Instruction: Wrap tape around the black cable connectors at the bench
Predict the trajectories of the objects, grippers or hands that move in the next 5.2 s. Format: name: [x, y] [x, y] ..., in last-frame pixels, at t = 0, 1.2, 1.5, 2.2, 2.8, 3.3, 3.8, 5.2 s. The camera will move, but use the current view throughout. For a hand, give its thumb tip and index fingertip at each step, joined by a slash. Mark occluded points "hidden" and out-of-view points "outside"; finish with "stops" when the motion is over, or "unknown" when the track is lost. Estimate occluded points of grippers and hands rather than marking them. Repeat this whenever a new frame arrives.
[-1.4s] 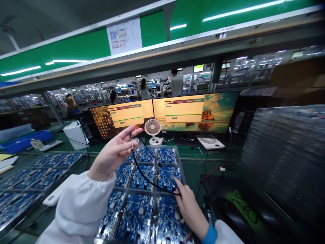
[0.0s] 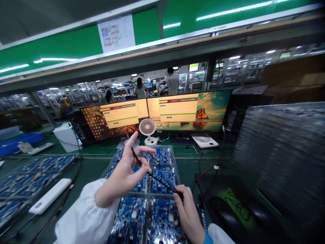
looped black cable with white tag: [151, 176] [140, 195] [137, 196] [140, 194] [137, 197] [138, 199] [137, 207] [117, 166]
left hand: [150, 168]/[136, 132] [138, 182]/[129, 170] [136, 184]/[128, 175] [146, 193]/[131, 173] [139, 189]/[127, 175] [139, 187]/[127, 176] [140, 197]/[129, 179] [112, 150]/[118, 139]
right hand: [177, 193]/[174, 192] [163, 207]/[160, 212] [163, 209]/[158, 212] [161, 213]/[153, 212] [159, 226]/[150, 220] [164, 222]/[159, 224] [160, 236]/[147, 221] [150, 179]/[151, 186]

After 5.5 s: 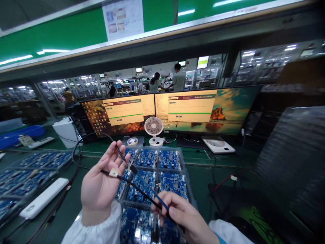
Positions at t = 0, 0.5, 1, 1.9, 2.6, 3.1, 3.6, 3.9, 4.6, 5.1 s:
looped black cable with white tag: [115, 174] [116, 174] [114, 172] [126, 176] [125, 179] [126, 180] [124, 181] stops
left hand: [109, 157]/[113, 140] [112, 156]/[116, 142] [109, 157]/[114, 144] [123, 158]/[125, 143] [127, 161]/[132, 146] [133, 174]/[135, 146] [128, 172]/[129, 144] [126, 170]/[126, 144] [128, 167]/[128, 144] [126, 167]/[125, 145]
right hand: [169, 209]/[163, 215] [172, 241]/[161, 224] [172, 231]/[174, 194] [159, 236]/[160, 230] [153, 222]/[153, 212] [157, 205]/[154, 209] [156, 208]/[154, 214] [156, 207]/[155, 214] [161, 198]/[152, 190] [157, 213]/[148, 197]

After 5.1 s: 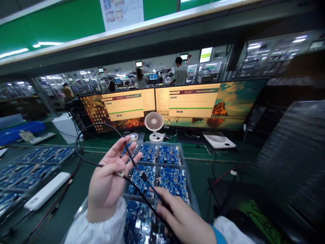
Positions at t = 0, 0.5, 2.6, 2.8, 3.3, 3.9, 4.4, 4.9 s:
looped black cable with white tag: [122, 175] [129, 182] [123, 196] [124, 188] [125, 179] [125, 176] [126, 177] [130, 183]
left hand: [126, 162]/[124, 140] [135, 169]/[133, 142] [129, 177]/[126, 151] [131, 169]/[128, 144] [130, 162]/[130, 142] [128, 156]/[130, 140] [115, 153]/[123, 137] [91, 154]/[89, 143]
right hand: [157, 207]/[148, 191] [155, 225]/[142, 215] unknown

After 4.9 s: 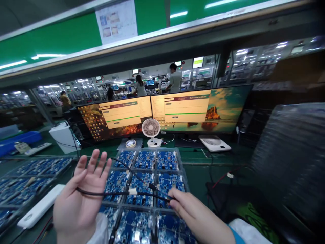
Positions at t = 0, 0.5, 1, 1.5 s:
looped black cable with white tag: [127, 192] [140, 185] [147, 186] [172, 153]
left hand: [89, 165]/[87, 155] [106, 166]/[104, 157] [176, 196]/[176, 194] [169, 144]/[170, 140]
right hand: [171, 198]/[170, 208] [183, 183]/[182, 191] [179, 185]/[173, 189] [197, 172]/[194, 178]

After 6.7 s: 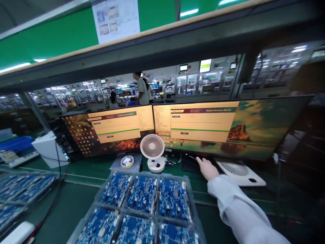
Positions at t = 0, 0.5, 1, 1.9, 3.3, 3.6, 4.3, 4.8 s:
short multi-wire jumper cable: [196, 159] [189, 163] hidden hidden hidden hidden hidden hidden
right hand: [197, 165]/[197, 161] [186, 165]/[185, 161] unknown

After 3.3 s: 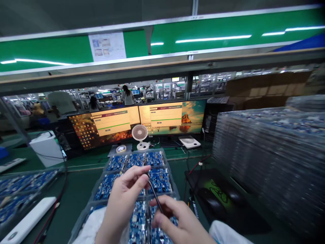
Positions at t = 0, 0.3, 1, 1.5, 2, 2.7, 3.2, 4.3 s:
short multi-wire jumper cable: [154, 194] [155, 194] [156, 181] [162, 176] [159, 176] [156, 181] stops
left hand: [147, 174]/[149, 167] [151, 178]/[148, 172] [152, 172]/[148, 169] [157, 166]/[152, 168] [157, 166]/[154, 166] [155, 163]/[152, 163] [152, 165]/[155, 168] [147, 167]/[148, 167]
right hand: [154, 214]/[148, 211] [153, 187]/[148, 206] [154, 177]/[152, 187] [158, 169]/[158, 178] [157, 169]/[158, 179] [157, 166]/[156, 174] [155, 167]/[154, 172] [149, 174]/[152, 173]

